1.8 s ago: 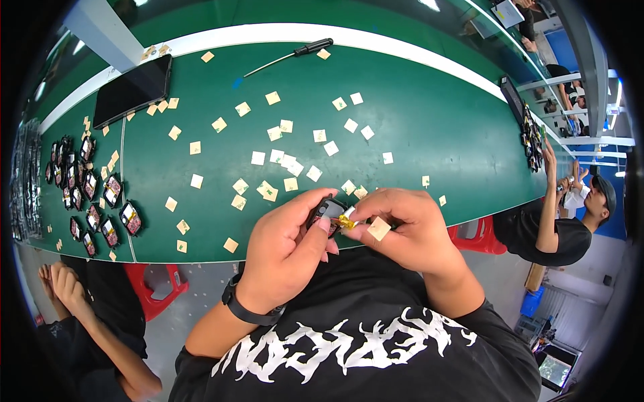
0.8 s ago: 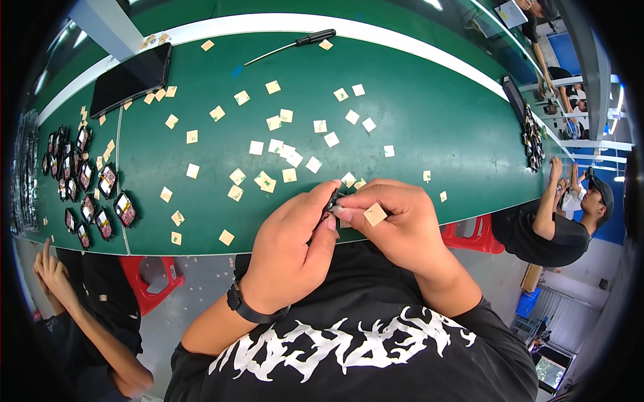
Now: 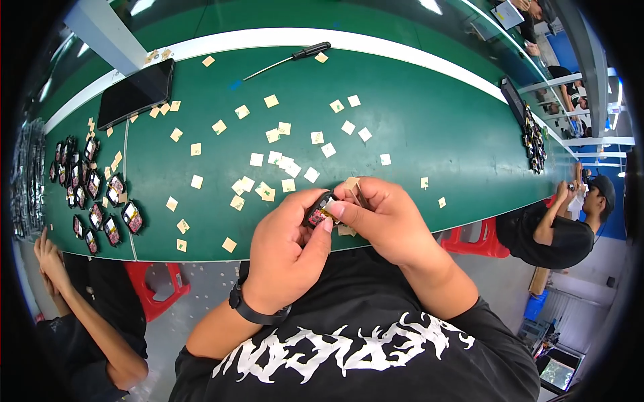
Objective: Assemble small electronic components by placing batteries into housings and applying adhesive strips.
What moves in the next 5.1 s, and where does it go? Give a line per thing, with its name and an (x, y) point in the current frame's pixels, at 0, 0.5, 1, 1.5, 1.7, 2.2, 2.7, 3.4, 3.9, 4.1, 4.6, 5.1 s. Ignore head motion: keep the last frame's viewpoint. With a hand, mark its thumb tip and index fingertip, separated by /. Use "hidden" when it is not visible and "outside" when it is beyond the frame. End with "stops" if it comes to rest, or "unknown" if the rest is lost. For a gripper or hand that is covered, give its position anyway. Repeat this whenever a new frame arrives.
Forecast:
black housing with red circuit board and battery: (320, 210) (315, 212) (326, 214) (316, 219) (214, 239) (74, 228) hidden hidden hidden hidden hidden hidden
black housing with red circuit board and battery: hidden hidden hidden hidden hidden hidden hidden (423, 173) (314, 201) (313, 207) (321, 205) (319, 204)
metal tweezers: (359, 197) (358, 197) (366, 197) hidden hidden hidden hidden hidden (377, 219) (368, 205) (344, 205) (354, 224)
tan adhesive backing square: (350, 184) (347, 183) (356, 177) (385, 186) hidden hidden hidden hidden hidden hidden hidden hidden
left hand: (326, 223)/(327, 196) (320, 223)/(323, 202) (314, 232)/(328, 194) (317, 232)/(314, 201) (212, 247)/(204, 231) (70, 232)/(72, 227) (59, 227)/(67, 236) (379, 202)/(372, 169) (316, 209)/(318, 191) (317, 211)/(319, 195) (320, 210)/(322, 193) (318, 209)/(327, 194)
right hand: (332, 206)/(334, 210) (327, 210)/(331, 211) (339, 208)/(338, 207) (377, 210)/(368, 198) (450, 181)/(448, 174) (486, 178)/(481, 181) (519, 146)/(526, 148) (423, 208)/(432, 195) (354, 226)/(380, 228) (371, 212)/(378, 212) (354, 213)/(360, 209) (351, 226)/(352, 208)

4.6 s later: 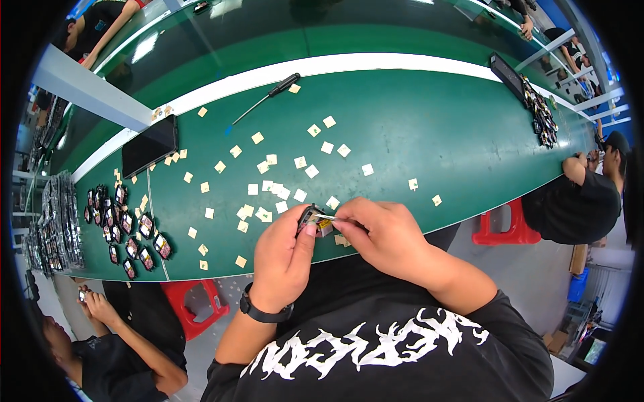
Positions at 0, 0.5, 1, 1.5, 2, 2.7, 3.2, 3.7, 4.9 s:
black housing with red circuit board and battery: (312, 220) (309, 219) (305, 216) (304, 215) (303, 218) (299, 216) (299, 220) (179, 248) (176, 238)
metal tweezers: (332, 218) (344, 234) (345, 225) hidden hidden hidden hidden hidden hidden
tan adhesive backing square: hidden hidden hidden hidden (325, 170) (313, 181) (310, 184) hidden hidden
left hand: (310, 225)/(312, 210) (308, 224)/(317, 210) (304, 219)/(313, 216) (307, 223)/(314, 212) (305, 232)/(316, 213) (305, 226)/(304, 201) (296, 231)/(305, 209) (172, 257)/(168, 247) (237, 244)/(229, 232)
right hand: (342, 224)/(348, 219) (342, 235)/(341, 219) (330, 231)/(326, 221) (319, 220)/(317, 217) (314, 211)/(324, 204) (310, 209)/(317, 212) (317, 210)/(316, 213) (487, 180)/(478, 174) (533, 123)/(538, 129)

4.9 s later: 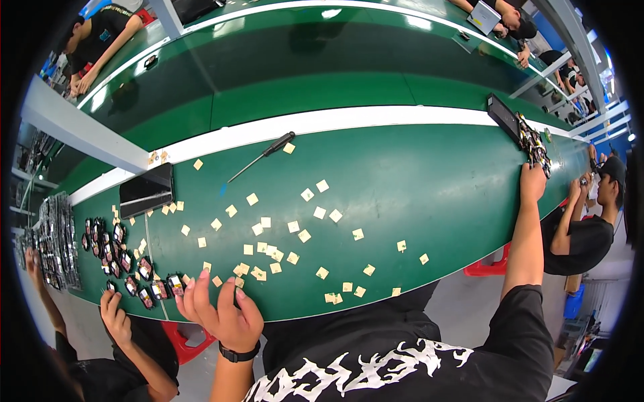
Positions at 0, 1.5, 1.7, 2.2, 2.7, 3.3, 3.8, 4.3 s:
metal tweezers: hidden (378, 278) (357, 283) (352, 277) (346, 275) (347, 276) (376, 288) (369, 290)
tan adhesive backing square: hidden hidden hidden (338, 270) (342, 270) (346, 271) (361, 284) (355, 292)
left hand: (235, 295)/(227, 283) (329, 284)/(330, 253) (326, 280)/(324, 245) (330, 282)/(325, 242) (331, 283)/(334, 251) (329, 287)/(335, 256) (325, 289)/(331, 257) (321, 288)/(334, 264)
right hand: (528, 163)/(533, 168) (363, 286)/(384, 290) (360, 287)/(375, 283) (360, 282)/(365, 274) (357, 280)/(356, 274) (363, 284)/(357, 274) (356, 291)/(355, 274) (349, 294)/(344, 281)

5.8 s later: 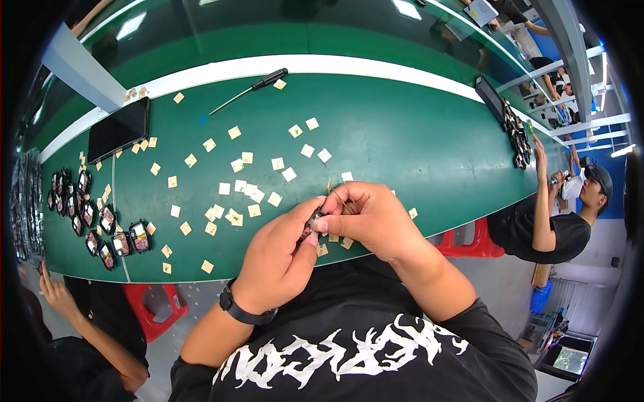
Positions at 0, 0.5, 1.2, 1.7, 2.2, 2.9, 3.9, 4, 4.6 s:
black housing with red circuit board and battery: (314, 223) (312, 219) (252, 245) (209, 250) (222, 253) (239, 251) (230, 252) stops
metal tweezers: hidden hidden hidden hidden (271, 254) (256, 268) (245, 270) stops
tan adhesive backing square: (329, 186) (332, 190) (276, 201) hidden hidden hidden hidden hidden hidden
left hand: (309, 237)/(318, 201) (309, 232)/(317, 212) (247, 272)/(248, 228) (198, 267)/(207, 229) (206, 268)/(219, 231) (222, 253)/(241, 231) (214, 253)/(234, 229) (214, 252)/(234, 229) (210, 251)/(227, 228)
right hand: (318, 222)/(326, 220) (320, 219)/(328, 216) (262, 238)/(271, 235) (277, 216)/(301, 222) (286, 266)/(265, 250) (283, 271)/(272, 258) (266, 267)/(265, 263) (265, 266)/(265, 263) (275, 272)/(253, 255)

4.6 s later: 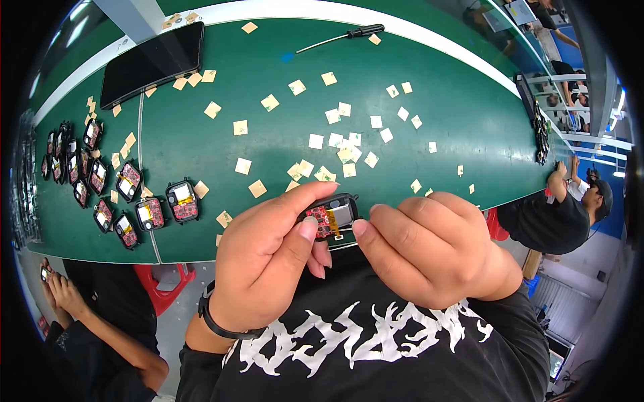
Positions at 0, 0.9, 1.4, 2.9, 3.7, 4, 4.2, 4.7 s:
black housing with red circuit board and battery: (331, 216) (331, 216) (337, 212) (340, 220) (347, 227) (346, 227) (343, 227) (330, 231)
metal tweezers: (352, 237) (349, 236) (363, 241) (359, 247) (368, 247) (368, 248) (363, 249) (344, 245)
left hand: (310, 220)/(329, 191) (313, 220)/(331, 192) (323, 225)/(330, 179) (316, 234)/(338, 190) (329, 236)/(344, 192) (330, 236)/(339, 191) (325, 241)/(346, 197) (311, 242)/(335, 204)
right hand: (386, 242)/(374, 224) (377, 234)/(377, 225) (391, 238)/(393, 233) (387, 245)/(389, 243) (398, 252)/(396, 234) (399, 255)/(395, 233) (395, 249)/(389, 235) (379, 252)/(371, 244)

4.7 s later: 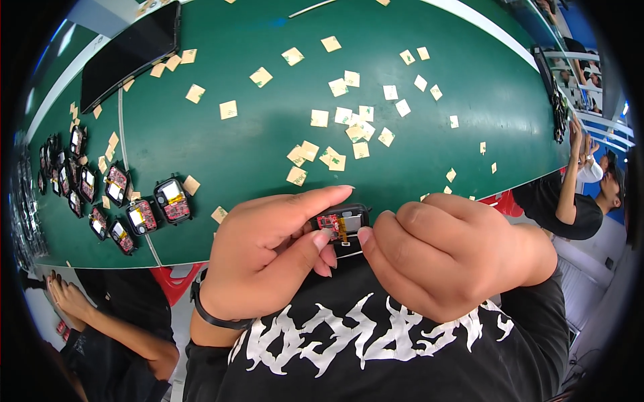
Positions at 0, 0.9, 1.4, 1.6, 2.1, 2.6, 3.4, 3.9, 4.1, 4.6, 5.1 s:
black housing with red circuit board and battery: (341, 223) (381, 212) (442, 203) (440, 198) (130, 148) hidden hidden hidden hidden (126, 130) (126, 130)
black housing with red circuit board and battery: hidden hidden hidden hidden hidden hidden hidden (547, 94) (549, 93) (549, 108) (462, 107)
metal tweezers: (357, 239) (460, 166) (483, 212) (484, 207) (482, 174) (492, 200) (378, 177) (385, 176) (388, 176) (387, 179) hidden
left hand: (319, 236)/(346, 193) (365, 232)/(365, 183) (420, 220)/(431, 174) (424, 221)/(433, 177) (131, 150)/(122, 144) (291, 154)/(262, 91) (367, 181)/(370, 165) (372, 183)/(378, 164) (373, 183)/(379, 164) (365, 186)/(371, 163) (379, 194)/(373, 190)
right hand: (396, 247)/(388, 239) (467, 171)/(473, 161) (487, 205)/(498, 193) (488, 204)/(500, 191) (486, 178)/(494, 170) (492, 204)/(495, 192) (544, 105)/(552, 86) (543, 105)/(547, 89) (545, 105)/(549, 96) (552, 121)/(553, 120) (477, 137)/(481, 137)

